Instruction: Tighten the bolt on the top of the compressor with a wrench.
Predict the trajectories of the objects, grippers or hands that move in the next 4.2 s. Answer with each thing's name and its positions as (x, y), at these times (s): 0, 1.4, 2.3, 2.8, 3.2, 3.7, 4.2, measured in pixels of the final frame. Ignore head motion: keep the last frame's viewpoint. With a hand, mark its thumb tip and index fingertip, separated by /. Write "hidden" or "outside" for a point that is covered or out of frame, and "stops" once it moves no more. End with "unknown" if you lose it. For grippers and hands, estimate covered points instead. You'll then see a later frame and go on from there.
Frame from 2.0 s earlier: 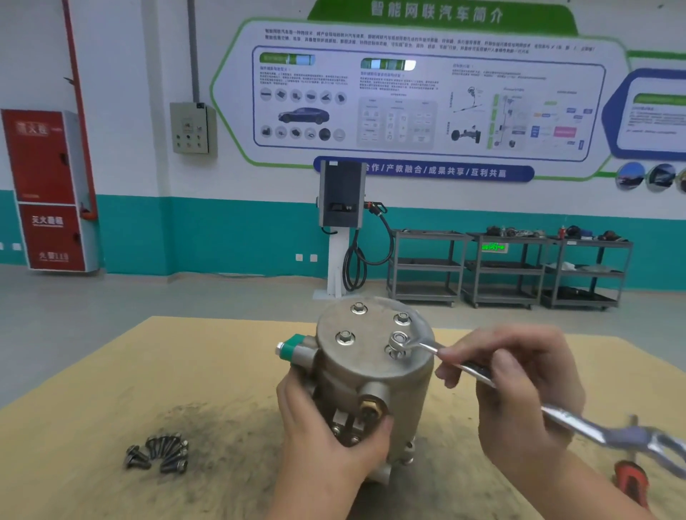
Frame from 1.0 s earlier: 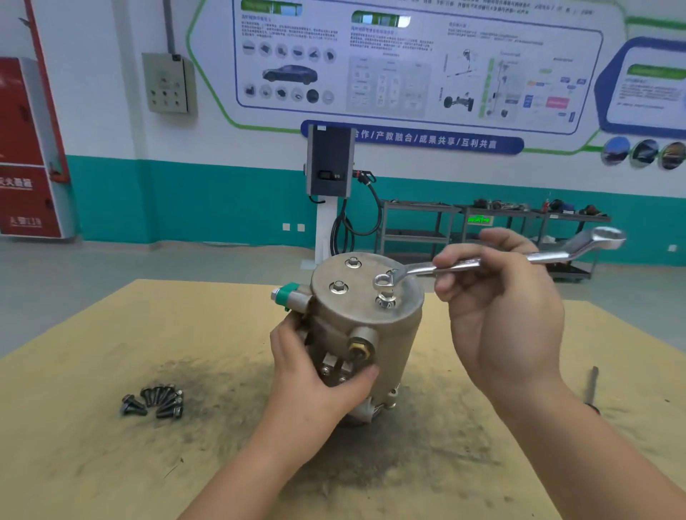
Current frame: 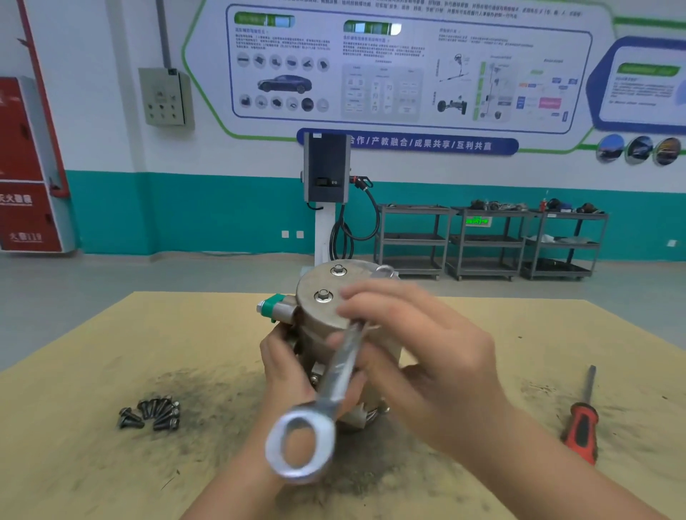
silver double-ended ring wrench: (346, 354) (511, 261) (475, 325) (449, 274) (350, 374) (468, 273) (435, 386)
left hand: (384, 396)/(328, 320) (367, 383)/(309, 328) (366, 380)/(301, 320) (362, 383)/(305, 319) (344, 353)/(304, 328) (366, 385)/(311, 320) (378, 374)/(313, 321)
right hand: (350, 322)/(336, 304) (459, 259)/(469, 247) (410, 281)/(391, 271) (432, 266)/(430, 254) (340, 335)/(344, 324) (438, 269)/(451, 250) (391, 329)/(388, 330)

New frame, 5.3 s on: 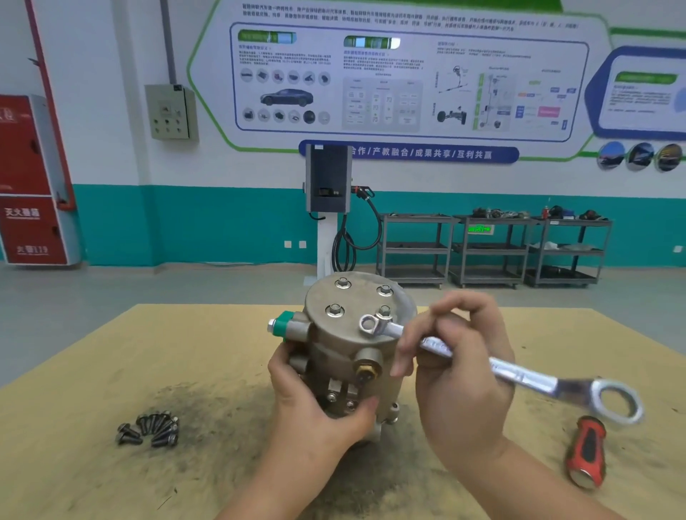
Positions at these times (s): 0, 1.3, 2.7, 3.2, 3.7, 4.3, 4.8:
silver double-ended ring wrench: (493, 366) (438, 345) (496, 295) (494, 328) (463, 320) (460, 294) (460, 331)
left hand: (382, 412)/(314, 336) (371, 399)/(297, 332) (375, 403)/(269, 312) (388, 415)/(302, 322) (379, 407)/(300, 327) (373, 409)/(299, 330) (366, 397)/(297, 337)
right hand: (435, 320)/(432, 310) (383, 307)/(363, 305) (446, 287)/(448, 269) (456, 312)/(460, 301) (408, 298)/(402, 292) (450, 291)/(455, 281) (449, 300)/(442, 289)

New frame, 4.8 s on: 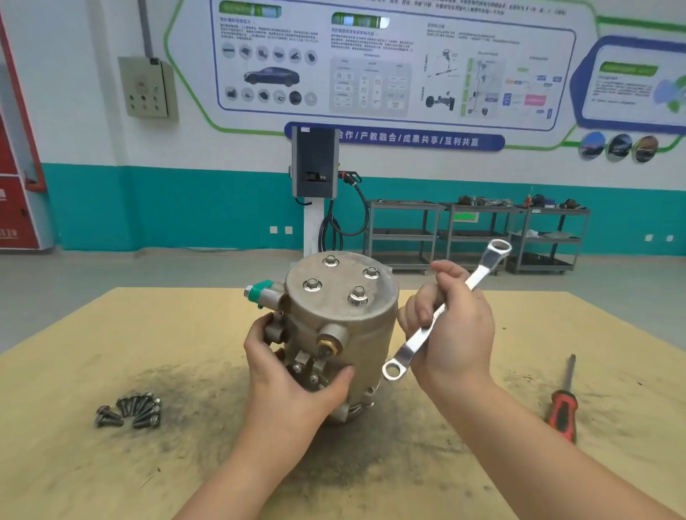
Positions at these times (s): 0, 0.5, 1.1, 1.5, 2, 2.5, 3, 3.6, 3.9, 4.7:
silver double-ended ring wrench: (445, 309) (447, 257) (454, 277) (467, 297) (464, 286) (460, 275) (452, 267) (458, 291) (435, 269) (344, 319)
left hand: (351, 375)/(282, 316) (358, 384)/(287, 314) (357, 378)/(289, 322) (361, 382)/(284, 316) (357, 372)/(281, 309) (358, 394)/(290, 317) (351, 394)/(283, 307) (347, 391)/(284, 310) (347, 392)/(289, 315) (362, 381)/(292, 315)
right hand: (434, 279)/(428, 267) (441, 234)/(439, 237) (448, 260)/(454, 256) (462, 268)/(469, 259) unknown

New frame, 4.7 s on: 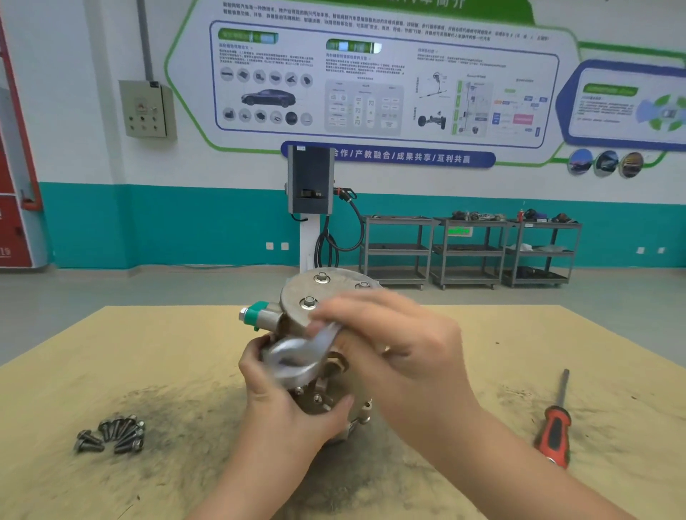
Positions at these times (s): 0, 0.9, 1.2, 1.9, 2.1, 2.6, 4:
silver double-ended ring wrench: (326, 336) (441, 298) (438, 293) (371, 370) (408, 365) (448, 288) (436, 291)
left hand: (349, 399)/(278, 332) (342, 409)/(277, 331) (342, 410)/(280, 335) (344, 416)/(281, 327) (352, 409)/(283, 332) (347, 404)/(277, 330) (344, 406)/(279, 333)
right hand: (335, 314)/(323, 304) (422, 294)/(426, 281) (421, 286)/(423, 276) (342, 332)/(337, 315) (366, 314)/(351, 301) (436, 287)/(439, 271) (432, 279)/(429, 274)

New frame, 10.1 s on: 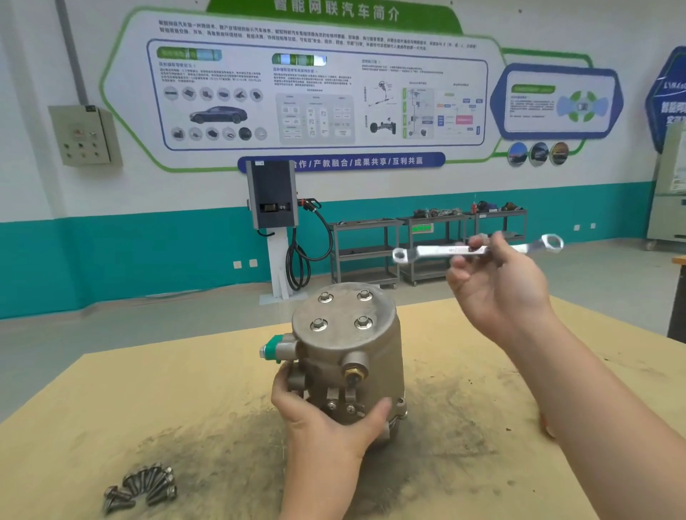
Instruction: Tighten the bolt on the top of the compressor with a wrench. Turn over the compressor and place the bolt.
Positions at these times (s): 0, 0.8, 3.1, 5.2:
silver double-ended ring wrench: (475, 250) (477, 421) (513, 434) (513, 434)
grey metal compressor: (347, 362) (343, 361) (425, 334) hidden
left hand: (390, 405)/(290, 359) (377, 293)/(342, 280) (420, 389)/(360, 260) unknown
right hand: (492, 236)/(474, 245) (440, 354)/(458, 384) (498, 330)/(434, 323) unknown

